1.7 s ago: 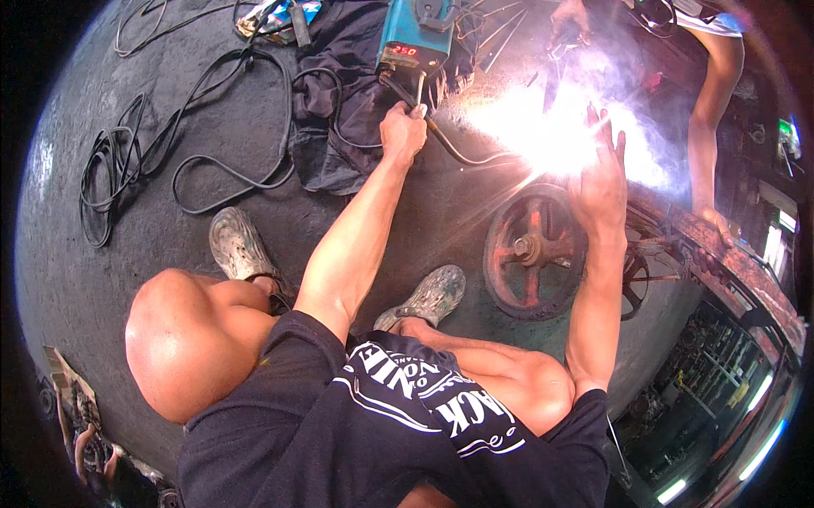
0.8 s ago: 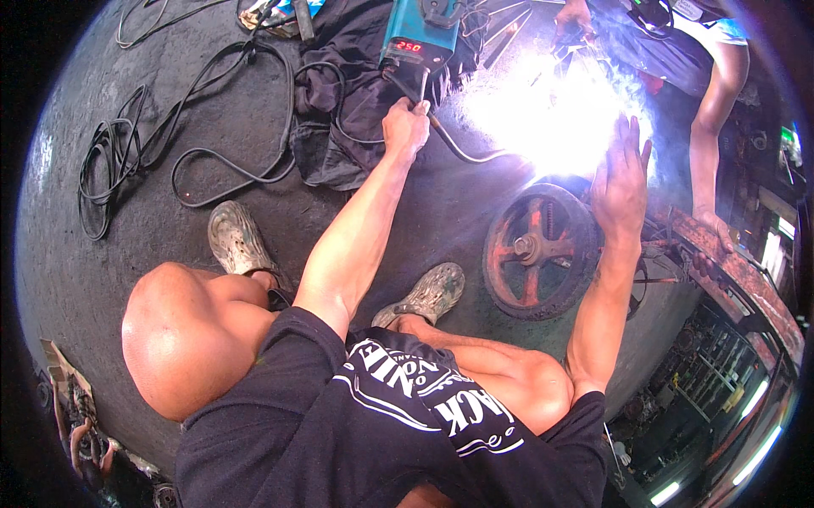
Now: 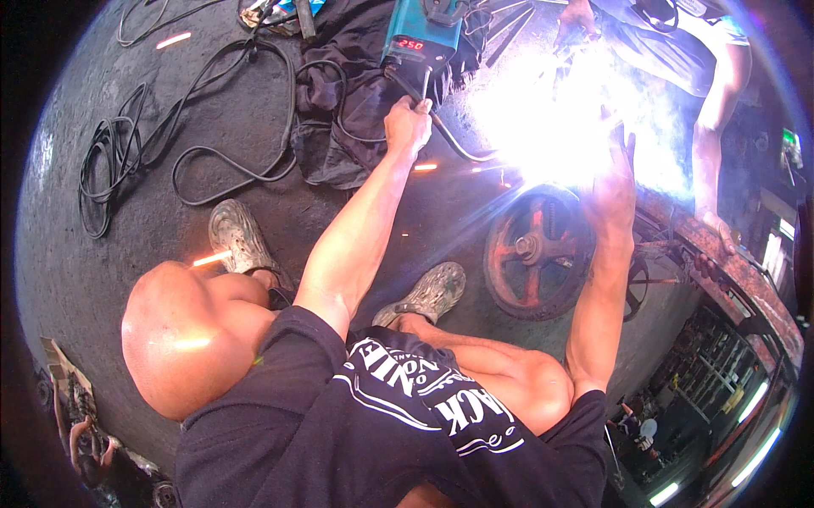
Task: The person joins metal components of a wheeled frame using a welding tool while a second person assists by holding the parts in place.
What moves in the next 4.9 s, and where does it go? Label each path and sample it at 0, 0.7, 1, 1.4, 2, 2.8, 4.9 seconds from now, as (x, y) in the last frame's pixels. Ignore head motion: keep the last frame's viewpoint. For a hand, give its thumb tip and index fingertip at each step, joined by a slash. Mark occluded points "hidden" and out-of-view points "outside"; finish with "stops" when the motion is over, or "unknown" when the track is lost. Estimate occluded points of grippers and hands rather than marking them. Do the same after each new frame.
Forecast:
right hand: (597, 161)/(599, 116) (555, 147)/(558, 110) (561, 145)/(563, 107) (565, 145)/(568, 109) (556, 149)/(554, 112) (586, 128)/(537, 116) (600, 135)/(547, 122)

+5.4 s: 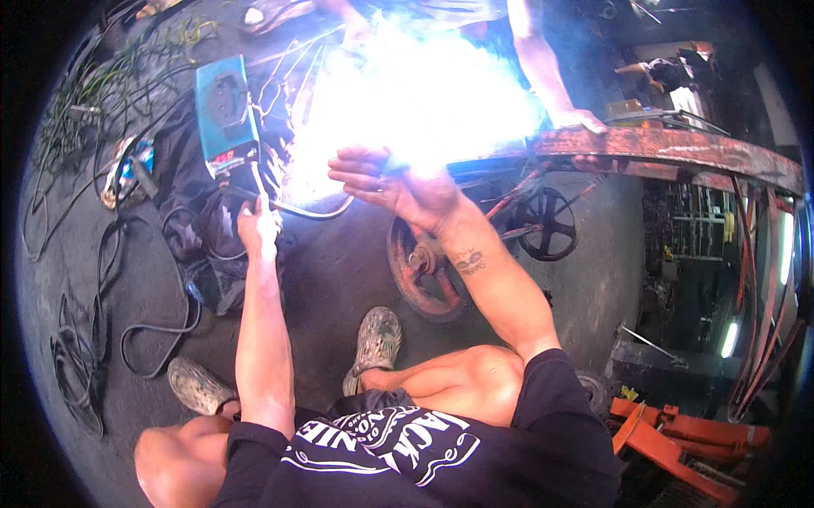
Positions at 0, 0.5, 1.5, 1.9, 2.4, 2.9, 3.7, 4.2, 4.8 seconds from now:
right hand: (395, 133)/(348, 151) (395, 128)/(350, 152) (425, 112)/(371, 142) (427, 112)/(376, 147) (409, 111)/(363, 146) (398, 107)/(358, 146) (401, 109)/(363, 144) (403, 116)/(365, 149) (396, 109)/(358, 148)

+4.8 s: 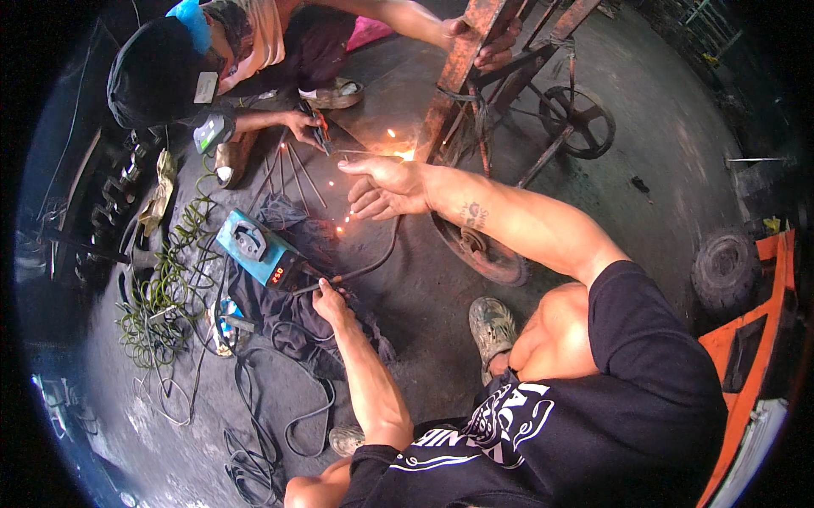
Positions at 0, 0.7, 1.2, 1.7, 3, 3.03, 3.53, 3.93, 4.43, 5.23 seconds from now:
black welding ground cable: (362, 271) (363, 270) (364, 270) (363, 272) (383, 251) (383, 251) (383, 254) stops
left hand: (320, 279)/(331, 281) (321, 278)/(329, 280) (320, 278)/(329, 281) (322, 278)/(330, 279) (335, 258)/(337, 262) (334, 258)/(336, 261) (332, 257)/(335, 262) (332, 259)/(335, 262) (335, 260)/(338, 265) (332, 266)/(336, 273)
right hand: (337, 164)/(352, 203) (341, 160)/(357, 198) (342, 154)/(358, 201) (343, 155)/(357, 207) (360, 114)/(352, 189) (363, 111)/(354, 184) (305, 185)/(312, 241) (343, 147)/(346, 199) (360, 132)/(360, 183) (357, 149)/(361, 201)

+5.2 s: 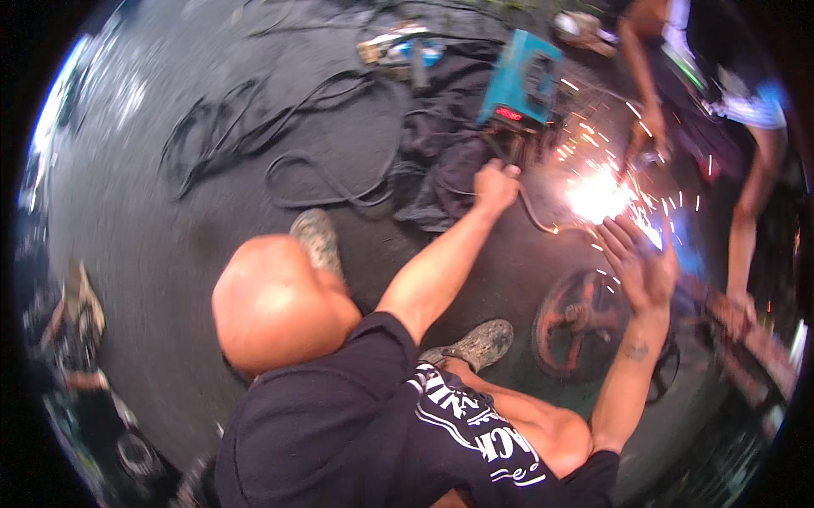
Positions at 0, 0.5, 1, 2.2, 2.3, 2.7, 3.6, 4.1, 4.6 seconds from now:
black welding ground cable: (533, 216) (520, 205) (520, 204) (516, 205) (517, 204) (514, 202) (540, 217) stops
left hand: (514, 167)/(502, 170) (507, 164)/(500, 175) (504, 163)/(500, 173) (500, 164)/(493, 172) (501, 165)/(493, 172) (497, 164)/(491, 171) (521, 165)/(514, 167) stops
right hand: (668, 220)/(616, 217) (670, 221)/(617, 220) (674, 225)/(620, 220) (673, 218)/(619, 214) (673, 218)/(619, 214) (671, 221)/(614, 219) (682, 213)/(631, 205) (686, 215)/(647, 203) (681, 213)/(638, 212)

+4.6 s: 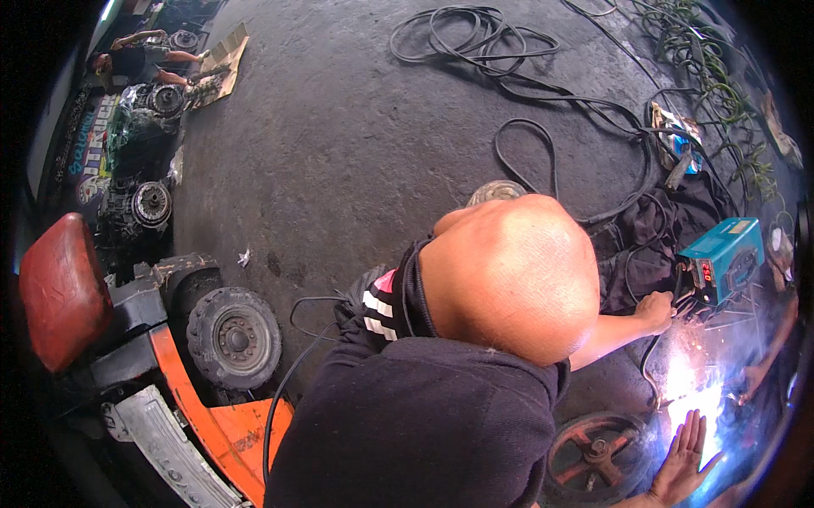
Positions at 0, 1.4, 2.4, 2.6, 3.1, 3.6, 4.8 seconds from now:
black welding ground cable: (645, 359) (643, 351) (646, 345) stops

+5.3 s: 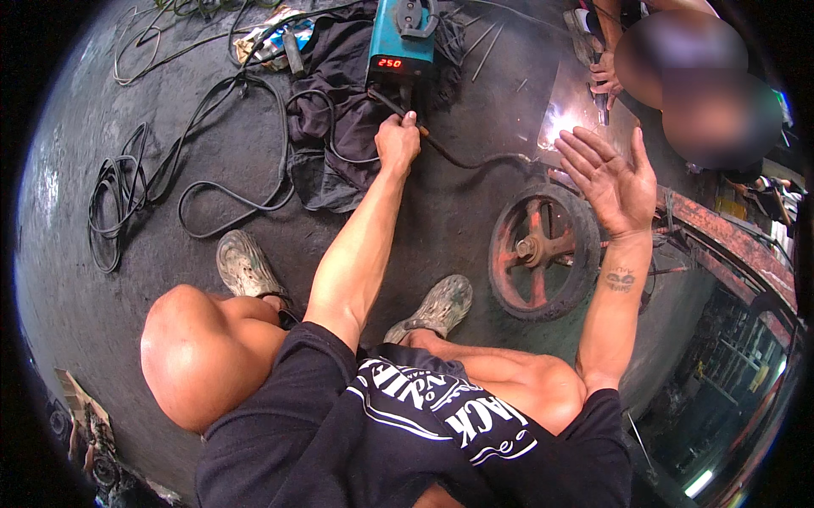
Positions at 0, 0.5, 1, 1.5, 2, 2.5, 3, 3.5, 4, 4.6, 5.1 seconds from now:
black welding ground cable: (445, 154) (445, 153) (442, 153) (441, 153) (440, 152) (440, 151) (440, 149) (439, 149) (440, 150) (470, 162) (461, 160)
right hand: (637, 131)/(575, 130) (612, 125)/(549, 131) (597, 127)/(536, 135) (584, 124)/(526, 134) (599, 125)/(534, 132) (597, 126)/(537, 132) (594, 127)/(537, 135) (596, 127)/(537, 134) (600, 127)/(539, 134) (610, 121)/(534, 124) (614, 119)/(561, 124)

